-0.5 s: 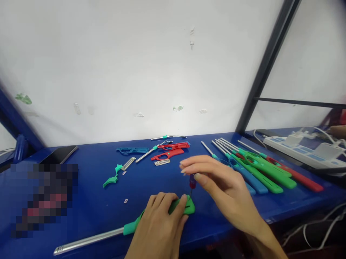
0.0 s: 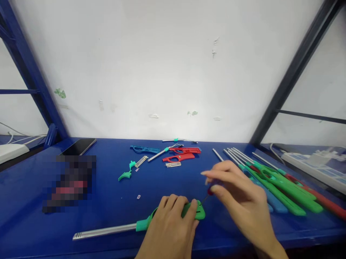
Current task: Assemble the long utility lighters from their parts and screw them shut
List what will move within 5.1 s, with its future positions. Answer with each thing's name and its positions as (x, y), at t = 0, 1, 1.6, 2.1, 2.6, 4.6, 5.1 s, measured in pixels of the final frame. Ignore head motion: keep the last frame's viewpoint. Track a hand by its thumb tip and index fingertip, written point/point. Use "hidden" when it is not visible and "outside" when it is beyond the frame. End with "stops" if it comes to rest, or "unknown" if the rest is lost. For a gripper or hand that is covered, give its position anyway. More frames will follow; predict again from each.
green utility lighter: (148, 222) (148, 220) hidden hidden (148, 220) hidden (232, 179)
small purple-handled screwdriver: (209, 193) (208, 194) (208, 192) (205, 190) (204, 192) (205, 179) (205, 179)

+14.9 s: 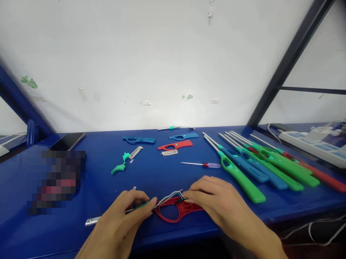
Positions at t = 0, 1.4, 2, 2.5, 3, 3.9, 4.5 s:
metal nozzle tube with green collar and wires: (138, 207) (140, 204) (138, 208) (137, 210) (138, 208) (138, 208) (113, 216)
green plastic trigger: (119, 168) (119, 168) (119, 168) (119, 168) (122, 168) (150, 190) (174, 209)
left hand: (150, 205)/(160, 207) (149, 205)/(159, 204) (149, 216)/(160, 200) (146, 211)/(160, 202) (121, 179)/(124, 164) unknown
right hand: (191, 198)/(182, 199) (191, 199)/(181, 199) (191, 200)/(182, 200) (193, 198)/(185, 201) (191, 198)/(186, 203) (191, 204)/(184, 204) (192, 205)/(184, 206)

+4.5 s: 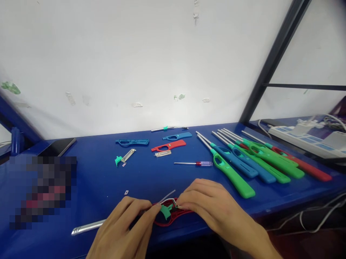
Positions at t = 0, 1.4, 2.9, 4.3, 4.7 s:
metal nozzle tube with green collar and wires: (103, 224) (105, 224) (107, 223) (109, 216) (109, 219)
left hand: (145, 215)/(162, 205) (156, 210)/(163, 210) (155, 210)/(166, 208) (147, 210)/(166, 204) (153, 215)/(166, 203)
right hand: (183, 206)/(175, 207) (183, 211)/(177, 211) (181, 212)/(178, 219) (180, 209)/(175, 212) (182, 209)/(175, 212)

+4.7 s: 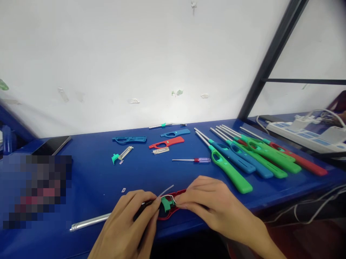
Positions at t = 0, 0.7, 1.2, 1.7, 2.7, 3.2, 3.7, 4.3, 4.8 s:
metal nozzle tube with green collar and wires: (105, 217) (101, 219) (101, 219) (132, 207) (134, 204) (139, 204) (131, 206) stops
small clear gas cartridge: (161, 150) (161, 150) (161, 150) (161, 150) (161, 150) (161, 150) (161, 150) (158, 155) (157, 158)
left hand: (150, 212)/(163, 200) (144, 208)/(163, 209) (158, 204)/(163, 207) (151, 209)/(159, 198) (137, 209)/(140, 212) (135, 208)/(141, 200) (117, 185)/(128, 179) (121, 171)/(116, 162) (125, 173)/(121, 164)
right hand: (179, 206)/(172, 209) (175, 212)/(171, 197) (173, 212)/(172, 200) (175, 211)/(171, 196) (176, 209)/(171, 186) (177, 207)/(169, 185) (178, 179)/(168, 175) (166, 151)/(161, 153) (173, 157)/(163, 159)

